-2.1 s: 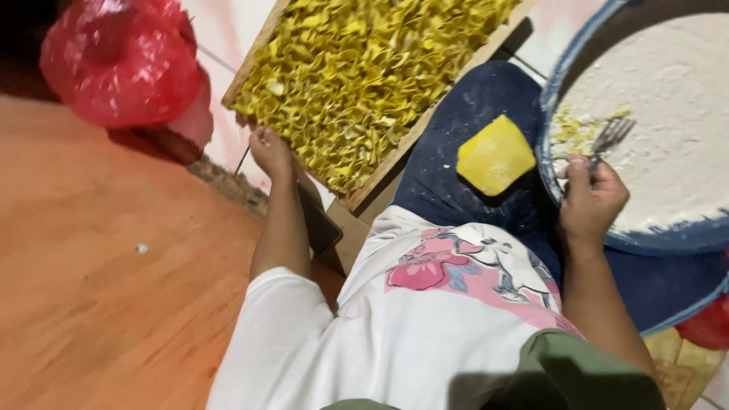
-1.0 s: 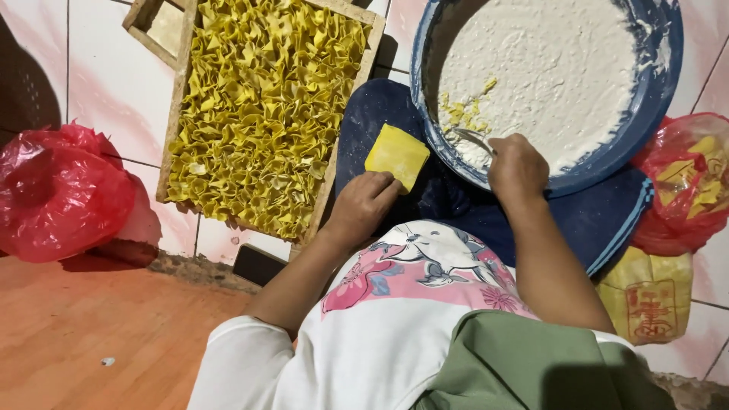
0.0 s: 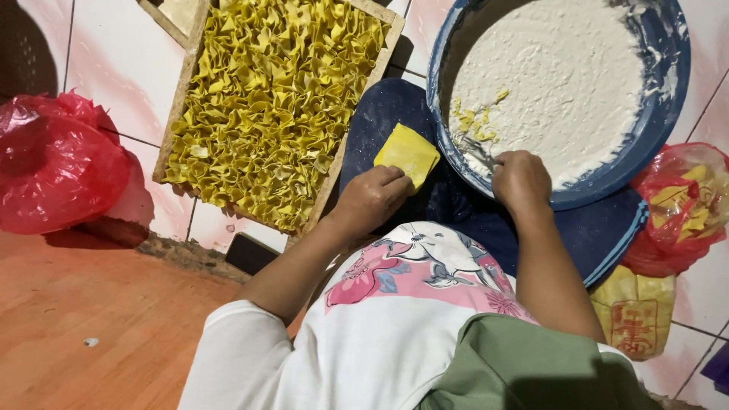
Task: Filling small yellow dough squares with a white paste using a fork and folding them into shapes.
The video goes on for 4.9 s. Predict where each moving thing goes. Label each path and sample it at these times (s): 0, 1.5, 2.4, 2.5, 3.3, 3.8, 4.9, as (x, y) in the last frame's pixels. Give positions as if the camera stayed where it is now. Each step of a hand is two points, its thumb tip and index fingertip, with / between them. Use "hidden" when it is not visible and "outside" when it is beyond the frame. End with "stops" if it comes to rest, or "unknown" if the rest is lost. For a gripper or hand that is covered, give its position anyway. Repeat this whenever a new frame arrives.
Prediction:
metal fork: (487, 159) (455, 146) (441, 130) (431, 142) (429, 112) (416, 136) (432, 127)
yellow dough square: (406, 156) (379, 139) (391, 122) (402, 129) (404, 128) (403, 130) (408, 134)
left hand: (411, 187)/(410, 183) (358, 135)/(365, 128) (357, 109)/(376, 111) (368, 109)/(394, 117) (384, 122)/(404, 117) (404, 146)/(402, 128) (397, 150)/(400, 126)
right hand: (502, 171)/(495, 166) (448, 164)/(460, 148) (420, 152)/(431, 129) (417, 143)/(423, 136) (417, 126)/(413, 124) (408, 139)/(401, 138) (411, 145)/(411, 133)

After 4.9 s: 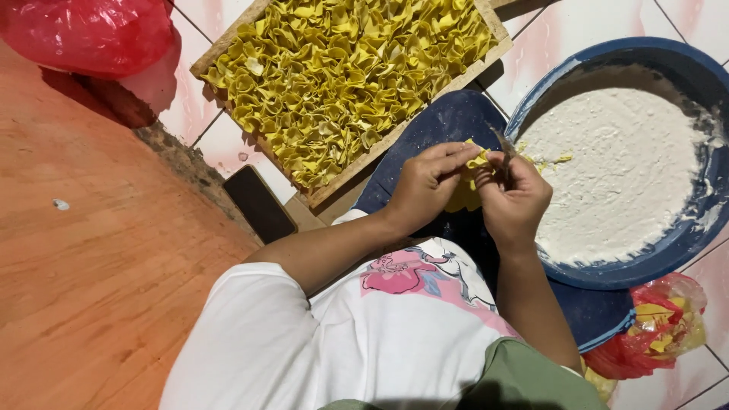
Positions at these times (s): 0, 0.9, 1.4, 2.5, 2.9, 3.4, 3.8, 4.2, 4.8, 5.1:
metal fork: (506, 163) (491, 148) (488, 148) (555, 171) (568, 186) (508, 186) (511, 182) (505, 196) (532, 196) (529, 198)
yellow dough square: (477, 158) (269, 137) (264, 135) hidden hidden hidden hidden hidden hidden hidden
yellow dough square: hidden hidden hidden (490, 177) (499, 179) (480, 168) (489, 173) (420, 133) (454, 153) (466, 160)
left hand: (462, 169)/(481, 148) (277, 135)/(269, 132) (265, 136)/(260, 134) (480, 206)/(485, 193) (493, 199)/(492, 192) (478, 182)/(479, 177) (475, 177)/(477, 173) (396, 115)/(401, 113) (437, 136)/(447, 121) (449, 140)/(459, 132)
right hand: (476, 170)/(483, 159) (475, 157)/(471, 153) (474, 160)/(470, 153) (539, 179)/(537, 169) (549, 193)/(547, 186) (487, 189)/(488, 193) (489, 189)/(490, 194) (496, 204)/(494, 205) (543, 208)/(536, 196) (537, 217)/(532, 205)

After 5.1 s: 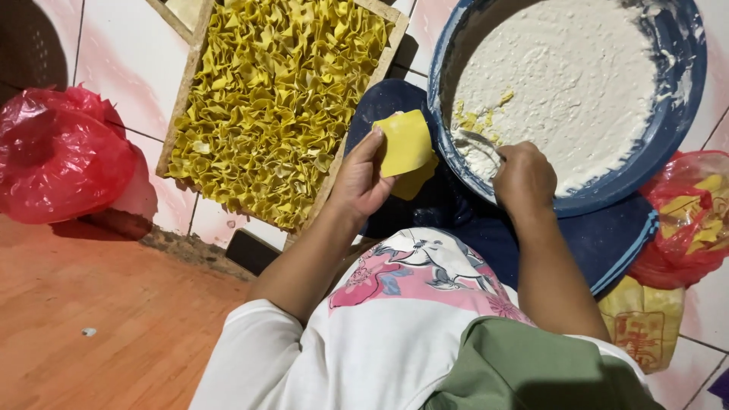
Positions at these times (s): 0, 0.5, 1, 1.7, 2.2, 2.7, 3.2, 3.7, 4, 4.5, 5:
metal fork: (492, 148) (481, 159) (477, 146) (475, 148) (445, 155) (457, 143) (455, 170) (450, 177) (474, 164) (453, 181) (477, 157)
yellow dough square: (404, 142) (404, 145) (402, 145) (403, 137) (414, 140) (393, 127) (425, 158) (420, 169) (435, 162) stops
left hand: (378, 133)/(388, 121) (381, 132)/(393, 120) (379, 139)/(388, 130) (377, 129)/(386, 122) (384, 130)/(402, 129) (357, 119)/(378, 118) (408, 143)/(426, 150) (418, 151)/(436, 147) (413, 160)/(429, 153) (433, 173)/(432, 163) (424, 166)/(429, 155)
right hand: (508, 163)/(499, 154) (484, 162)/(480, 156) (486, 154)/(480, 148) (485, 163)/(479, 151) (451, 163)/(449, 156) (463, 159)/(461, 153) (443, 160)/(447, 160) (442, 166)/(435, 165) (444, 164)/(451, 162) (438, 170)/(435, 166) (458, 166)/(455, 156)

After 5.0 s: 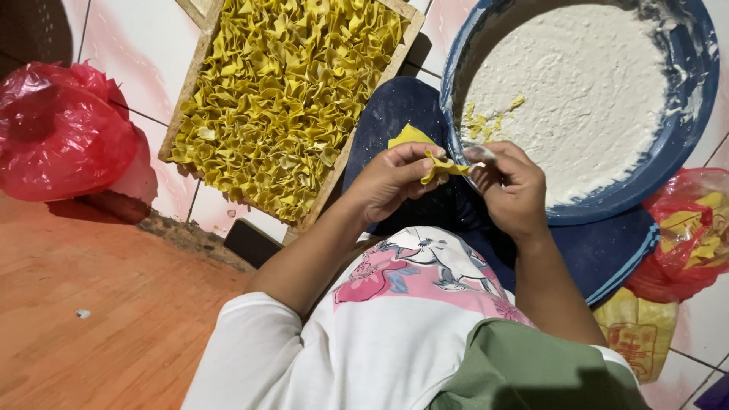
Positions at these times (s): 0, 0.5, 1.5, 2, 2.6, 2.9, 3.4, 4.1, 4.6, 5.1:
metal fork: (487, 159) (491, 162) (458, 155) (456, 149) (447, 153) (447, 156) (450, 156) (460, 151) (455, 148) (610, 172)
yellow dough square: (444, 167) (448, 166) (444, 159) (332, 143) (194, 168) (199, 157) (204, 152) hidden hidden hidden
left hand: (433, 166)/(439, 154) (438, 164)/(440, 153) (435, 176)/(443, 149) (344, 144)/(333, 138) (195, 174)/(192, 176) (199, 165)/(197, 165) (203, 156)/(205, 158) (382, 145)/(383, 127) (394, 163)/(395, 144) (338, 183)/(342, 182)
right hand: (468, 168)/(465, 158) (467, 163)/(463, 161) (448, 156)/(442, 155) (439, 158)/(433, 155) (435, 160)/(431, 160) (435, 162)/(430, 161) (437, 162)/(434, 162) (443, 160)/(452, 142) (435, 167)/(451, 146) (594, 184)/(604, 166)

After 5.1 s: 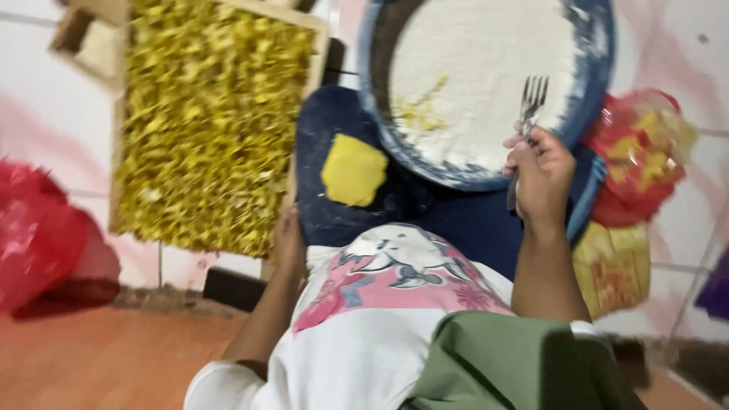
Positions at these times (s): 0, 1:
metal fork: (525, 131) (548, 115)
left hand: (292, 212)/(298, 210) (279, 219)/(284, 215)
right hand: (516, 146)/(519, 127) (555, 110)/(559, 89)

